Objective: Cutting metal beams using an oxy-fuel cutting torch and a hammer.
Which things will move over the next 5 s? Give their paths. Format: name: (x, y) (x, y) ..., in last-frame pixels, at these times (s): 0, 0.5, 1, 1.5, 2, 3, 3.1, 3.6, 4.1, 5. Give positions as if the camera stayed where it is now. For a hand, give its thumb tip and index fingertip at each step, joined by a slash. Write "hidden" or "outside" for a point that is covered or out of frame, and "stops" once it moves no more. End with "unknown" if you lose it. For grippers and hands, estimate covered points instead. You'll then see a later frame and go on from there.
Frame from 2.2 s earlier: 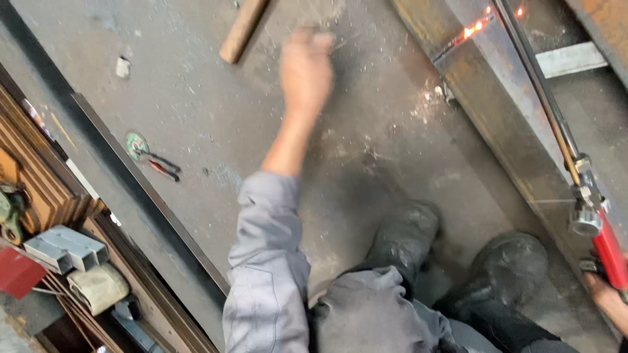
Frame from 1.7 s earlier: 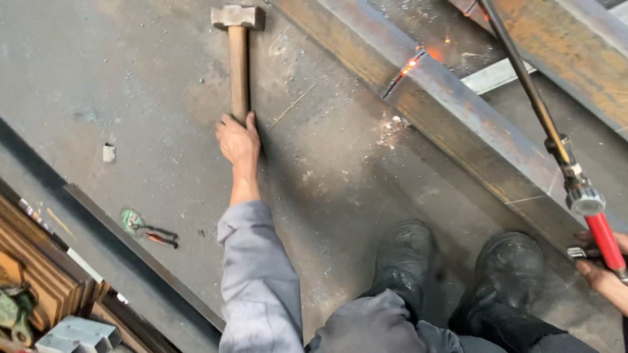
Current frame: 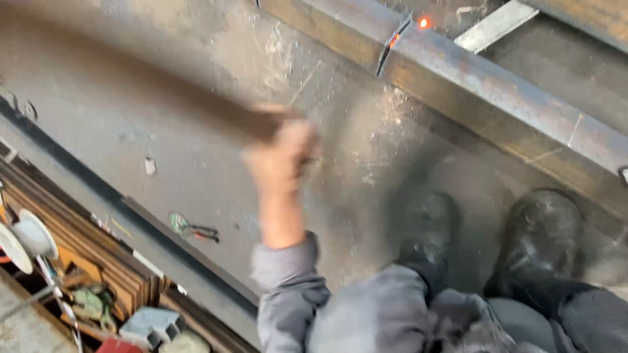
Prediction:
wooden-handled hammer: (128, 71) (285, 136) (306, 156) stops
red-handled cutting torch: hidden hidden (575, 158) (535, 175) (511, 173) (506, 176) stops
left hand: (304, 122)/(289, 114) (322, 179)/(323, 182) (430, 204)/(406, 168) (492, 224)/(496, 191) (500, 221)/(503, 198) (494, 220)/(491, 189) (495, 219)/(490, 190) (494, 219)/(490, 193) (491, 217)/(486, 194) (494, 220)/(490, 198)

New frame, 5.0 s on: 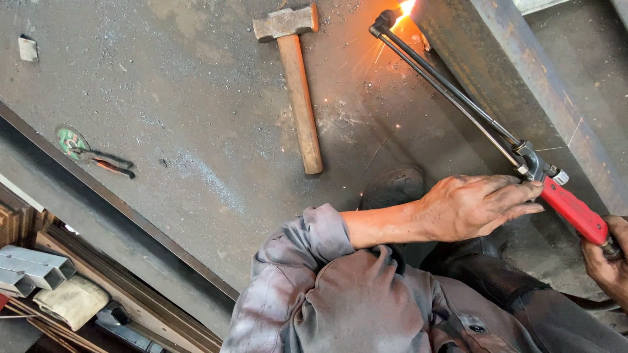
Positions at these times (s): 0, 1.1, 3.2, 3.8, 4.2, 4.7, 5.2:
red-handled cutting torch: (518, 152) (517, 150) (607, 109) (611, 133) (605, 138) (600, 139) (598, 136)
left hand: (527, 216)/(536, 191) (525, 213)/(535, 187) outside outside outside outside outside

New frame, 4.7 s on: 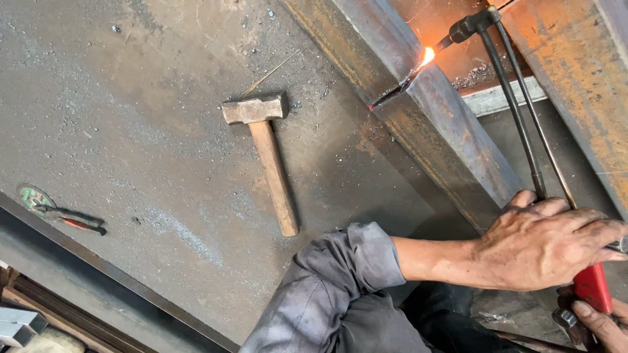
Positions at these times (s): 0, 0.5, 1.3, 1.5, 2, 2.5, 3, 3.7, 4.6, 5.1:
wooden-handled hammer: (270, 159) (270, 159) (270, 159) (270, 159) (270, 159) (270, 159) (270, 159) (270, 159) (260, 128) (343, 64)
red-handled cutting torch: (555, 194) (554, 192) (554, 194) (553, 193) (553, 193) (554, 194) (555, 195) (564, 183) hidden hidden
left hand: (607, 266)/(608, 231) (607, 263)/(609, 230) (608, 266)/(614, 228) (606, 265)/(613, 226) (608, 264)/(608, 229) (608, 266)/(608, 233) (613, 269)/(606, 236) (597, 267)/(617, 231) (306, 187)/(302, 185) (357, 140)/(350, 140)
right hand: (579, 306)/(571, 295) (580, 306)/(571, 293) (580, 308)/(570, 296) (580, 307)/(571, 294) (580, 307)/(570, 294) (577, 307)/(567, 296) (578, 309)/(568, 297) (566, 298)/(561, 284) unknown

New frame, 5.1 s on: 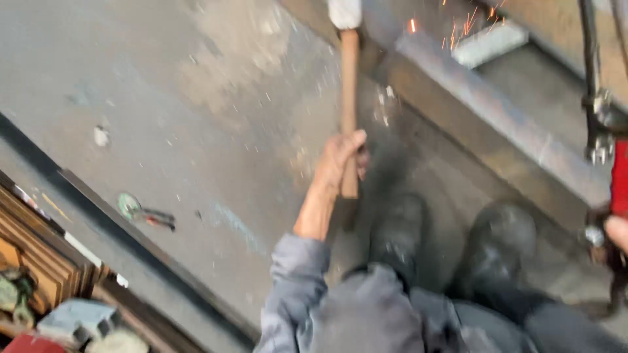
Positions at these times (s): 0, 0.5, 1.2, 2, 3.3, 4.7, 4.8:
wooden-handled hammer: (349, 78) (334, 56) (370, 9) (318, 168) stops
red-handled cutting torch: hidden hidden outside (568, 133) (544, 149) stops
left hand: (366, 136)/(363, 141) (355, 154)/(364, 141) (375, 88)/(363, 108) (414, 160)/(408, 145) (545, 182)/(528, 157) (540, 184)/(539, 165) (539, 183)/(538, 165)

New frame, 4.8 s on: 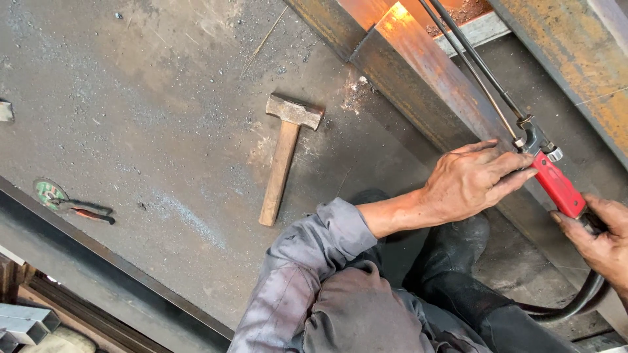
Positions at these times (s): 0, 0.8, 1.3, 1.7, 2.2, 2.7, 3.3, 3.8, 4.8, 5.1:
left hand: (528, 178)/(528, 158) (524, 178)/(531, 153) (529, 174)/(526, 156) (531, 174)/(526, 158) (531, 175)/(522, 159) (532, 174)/(522, 158) (527, 175)/(523, 155) (527, 174)/(520, 158) (531, 171)/(511, 166) (551, 176)/(542, 154)
right hand: (556, 219)/(576, 213) (554, 216)/(570, 203) (555, 217)/(569, 205) (555, 216)/(571, 204) (554, 216)/(573, 204) (555, 217)/(573, 203) (551, 217)/(566, 203) (552, 217)/(566, 202) (552, 216)/(567, 205) (560, 218)/(573, 206)

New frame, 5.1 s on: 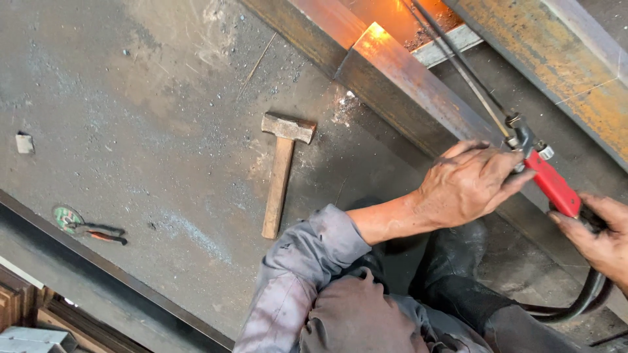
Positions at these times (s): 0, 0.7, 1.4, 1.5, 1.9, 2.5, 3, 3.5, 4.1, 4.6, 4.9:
red-handled cutting torch: (510, 127) (592, 61) (585, 73) stops
left hand: (528, 176)/(517, 155) outside outside outside outside outside outside outside outside outside outside
right hand: (555, 218)/(567, 205) (598, 199)/(579, 188) (593, 206)/(571, 196) (594, 206)/(571, 196) (593, 208)/(570, 197) (592, 208)/(570, 198) (594, 206)/(570, 196) (593, 208)/(571, 198) (593, 210)/(570, 201) (591, 209)/(569, 198) (590, 207)/(567, 196)

